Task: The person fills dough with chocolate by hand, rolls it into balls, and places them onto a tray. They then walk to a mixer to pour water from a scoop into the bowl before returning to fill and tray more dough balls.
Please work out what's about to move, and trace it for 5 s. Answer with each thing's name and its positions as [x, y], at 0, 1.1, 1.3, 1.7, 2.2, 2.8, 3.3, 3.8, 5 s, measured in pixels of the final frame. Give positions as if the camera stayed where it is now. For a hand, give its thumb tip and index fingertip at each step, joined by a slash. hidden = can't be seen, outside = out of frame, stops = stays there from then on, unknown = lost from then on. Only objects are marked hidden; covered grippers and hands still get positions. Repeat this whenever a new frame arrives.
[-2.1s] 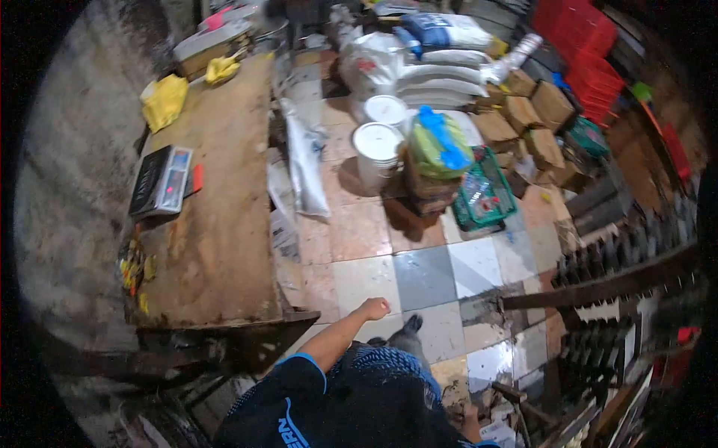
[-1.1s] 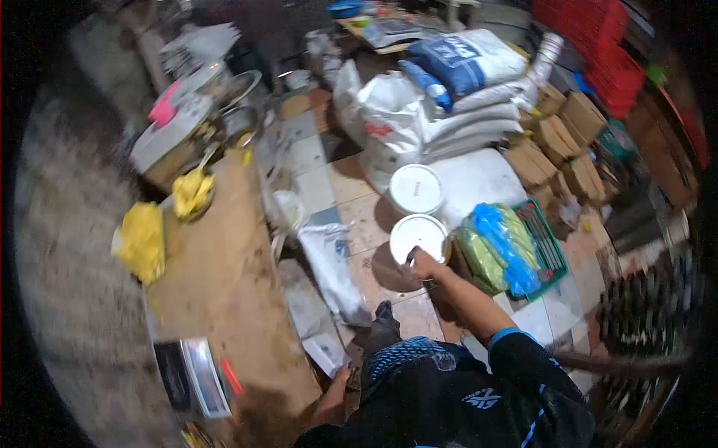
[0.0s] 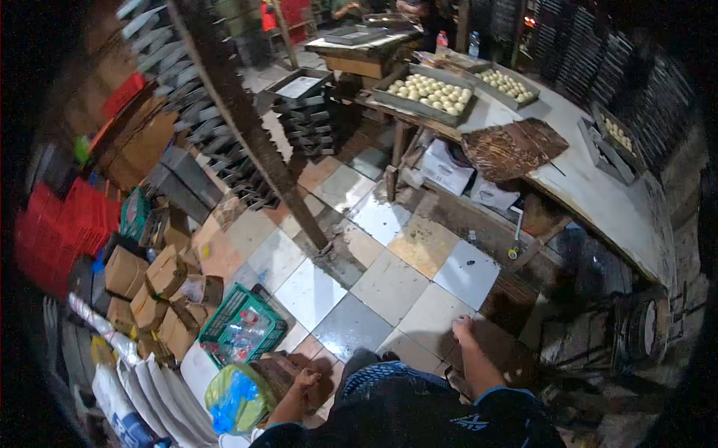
dark metal baking tray: [298, 87] [298, 87] [298, 87] [298, 87] [309, 66] [263, 61] [369, 105] [324, 73] [593, 219]
left hand: [320, 371]/[316, 369] [346, 171]/[345, 172] [318, 151]/[316, 156] [292, 95]/[297, 101] [294, 70]/[291, 71] [263, 105]/[251, 114] [343, 118]/[338, 113] [333, 146]/[295, 141] [576, 195]/[574, 187]
right hand: [451, 320]/[457, 314] [467, 231]/[469, 238] [466, 199]/[471, 206] [462, 177]/[473, 186] [472, 98]/[481, 94] [405, 61]/[408, 59] [367, 73]/[353, 67] [462, 142]/[464, 158] [616, 255]/[612, 259]

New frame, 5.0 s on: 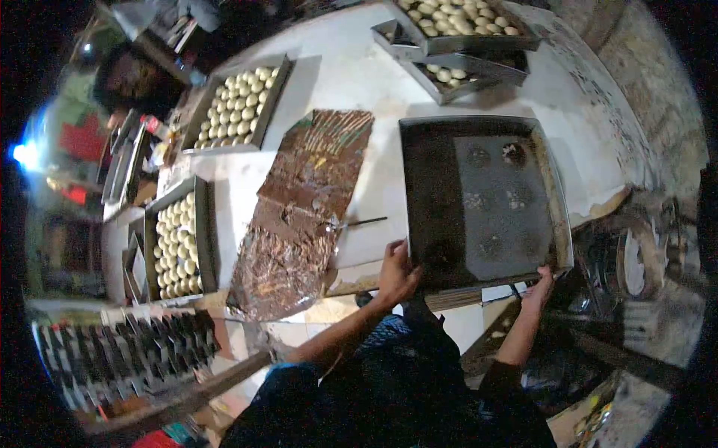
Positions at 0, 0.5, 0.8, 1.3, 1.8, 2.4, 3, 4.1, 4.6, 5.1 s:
dark metal baking tray: [482, 202] [480, 181] stops
thin dark spreading stick: [361, 222] [361, 222] [361, 222] [361, 222] [361, 222] [361, 222] [345, 232] [328, 246] [365, 240] [365, 240]
pale dough ball: hidden hidden [192, 282] [254, 245] [290, 253] [308, 349] [288, 311] [312, 268] [282, 261] [273, 363]
left hand: [414, 264]/[407, 236] [279, 276]/[270, 263] [181, 269]/[178, 273] [226, 265]/[197, 243] [252, 264]/[243, 247] [288, 369]/[300, 357] [259, 316]/[260, 299] [277, 270]/[289, 261] [277, 274]/[243, 267] [248, 394]/[240, 379]
right hand: [543, 263]/[539, 261] [540, 222]/[554, 218] [419, 215]/[426, 198] [272, 235]/[275, 231] [251, 255]/[241, 232] [263, 359]/[261, 348] [358, 239]/[345, 230] [351, 247]/[331, 237] [257, 271]/[260, 261] [241, 383]/[239, 370]

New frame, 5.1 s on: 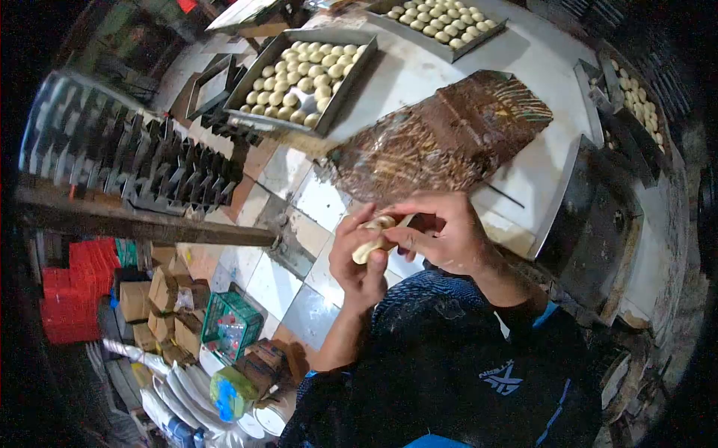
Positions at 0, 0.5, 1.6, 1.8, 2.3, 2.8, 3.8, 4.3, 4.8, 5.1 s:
stack of metal trays with dough balls: [624, 112] [624, 112] [624, 112] [624, 112] [624, 112] [624, 112] [631, 113] [625, 92] [592, 51] [572, 29]
pale dough ball: [372, 239] [329, 361] [601, 210] hidden hidden hidden [582, 201] stops
left hand: [383, 248]/[375, 225] [323, 349]/[352, 321] [568, 242]/[565, 223] [540, 207]/[539, 193] [339, 111]/[336, 108] [311, 85]/[300, 89] [309, 273]/[292, 277] [319, 249]/[299, 256] [338, 247]/[318, 258] [348, 252]/[328, 264]
right hand: [392, 229]/[396, 212] [362, 338]/[367, 328] [586, 213]/[586, 207] [564, 224]/[569, 205] [575, 186]/[585, 175] [540, 186]/[543, 178] [605, 141]/[604, 151] [596, 123]/[612, 138] [572, 90]/[588, 98] [559, 66]/[577, 74]

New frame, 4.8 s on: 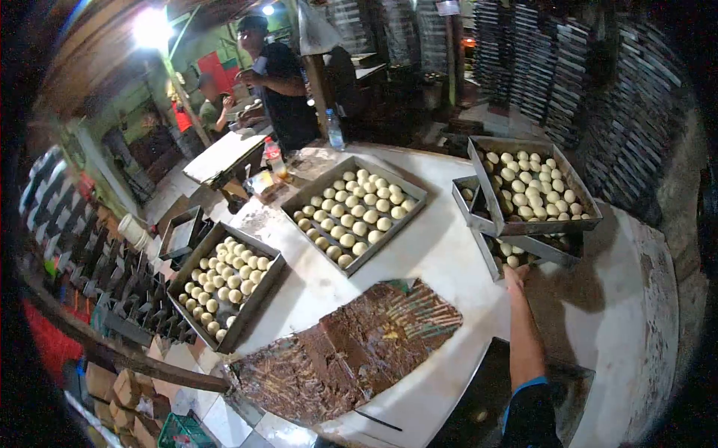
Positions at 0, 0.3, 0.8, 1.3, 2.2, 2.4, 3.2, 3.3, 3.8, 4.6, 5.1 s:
stack of metal trays with dough balls: [527, 202] [501, 184] [464, 171] [456, 163] [371, 262] stops
thin dark spreading stick: [378, 421] [378, 421] [378, 421] [378, 421] [378, 421] [378, 421] [366, 414] [360, 421] [354, 417] [351, 414] [378, 423]
pale dough ball: hidden hidden hidden hidden outside outside [265, 435] [263, 425] [273, 413] [300, 408] [269, 404]
left hand: [240, 432]/[228, 434] [248, 436]/[235, 439] [248, 439]/[236, 442] [242, 442]/[230, 445] outside/[231, 436] outside [253, 426]/[274, 421] [248, 416]/[269, 411] [263, 407]/[276, 396] [289, 403]/[300, 399] [255, 395]/[271, 390]
right hand: [503, 262]/[525, 261] [484, 241]/[510, 238] [474, 224]/[491, 222] [474, 209]/[483, 210] outside outside [368, 424]/[371, 413] [367, 424]/[371, 412] [353, 429]/[357, 419] [354, 426]/[352, 425] [331, 420]/[333, 407]

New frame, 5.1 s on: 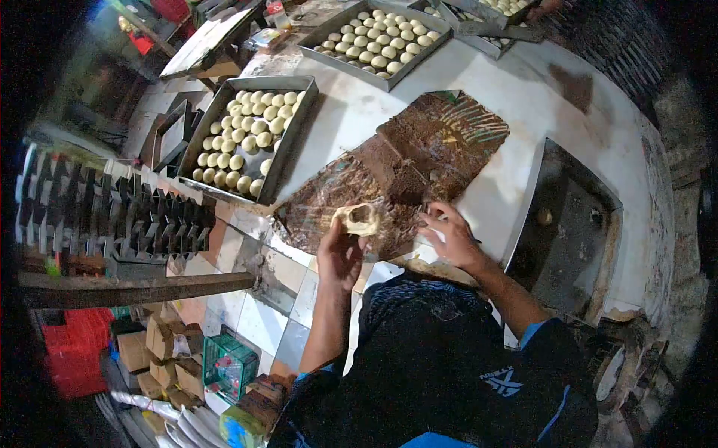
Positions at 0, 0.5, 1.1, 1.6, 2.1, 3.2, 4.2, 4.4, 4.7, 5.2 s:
thin dark spreading stick: [467, 236] [467, 236] [467, 236] [467, 236] [467, 236] [467, 236] [467, 236] [467, 236] [467, 236] [442, 230]
pale dough ball: [358, 218] [281, 295] [293, 351] [380, 311] [493, 267] [582, 219] stops
pale dough ball: hidden hidden hidden hidden hidden [246, 180] [457, 256] [355, 288] [333, 323] [321, 260]
left hand: [334, 217]/[350, 206] [261, 337]/[245, 286] [285, 377]/[252, 357] [400, 358]/[363, 309] [520, 268]/[514, 268] [263, 164]/[254, 169] [452, 267]/[441, 225] [366, 296]/[370, 277] [323, 320]/[342, 311] [312, 258]/[319, 237]
right hand: [424, 229]/[424, 210] [274, 330]/[270, 320] [273, 384]/[265, 374] [403, 360]/[404, 355] [545, 275]/[547, 257] [533, 221]/[541, 210] [461, 243]/[453, 226] [362, 265]/[361, 253] [332, 298]/[333, 292] [453, 241]/[450, 229]

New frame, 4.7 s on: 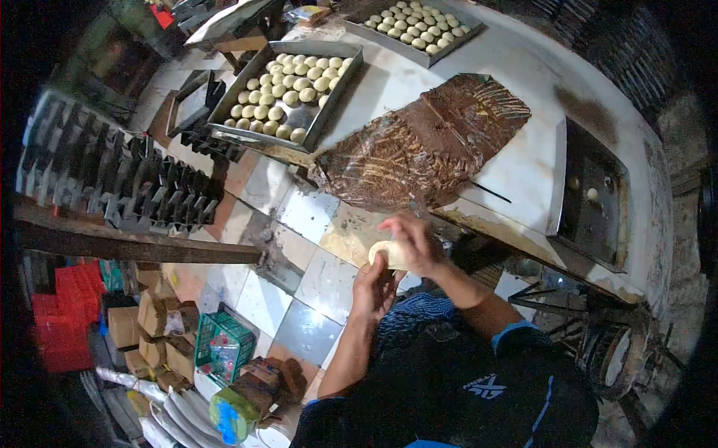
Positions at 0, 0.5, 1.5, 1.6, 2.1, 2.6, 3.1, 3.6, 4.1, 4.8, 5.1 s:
thin dark spreading stick: [490, 192] [478, 187] [465, 175] [461, 176] [487, 192] stops
pale dough ball: [388, 254] [383, 184] [453, 160] [446, 158] [400, 167] [325, 308] [403, 297] [560, 181] [610, 214] [610, 185] [610, 185]
left hand: [377, 251]/[395, 246] [375, 181]/[378, 169] [435, 153]/[446, 158] [428, 152]/[438, 156] [416, 190]/[386, 159] [340, 316]/[326, 300] [385, 327]/[403, 287] [583, 188]/[569, 182] [588, 221]/[584, 210] [330, 92]/[325, 96] [316, 84]/[302, 92]
right hand: [395, 221]/[390, 222] [489, 194]/[488, 183] [481, 182]/[473, 166] [483, 185]/[474, 167] [403, 181]/[410, 163] [338, 317]/[334, 298] [415, 308]/[420, 287] [580, 198]/[577, 192] [616, 206]/[610, 206] [598, 183]/[602, 178] [571, 155]/[573, 155]

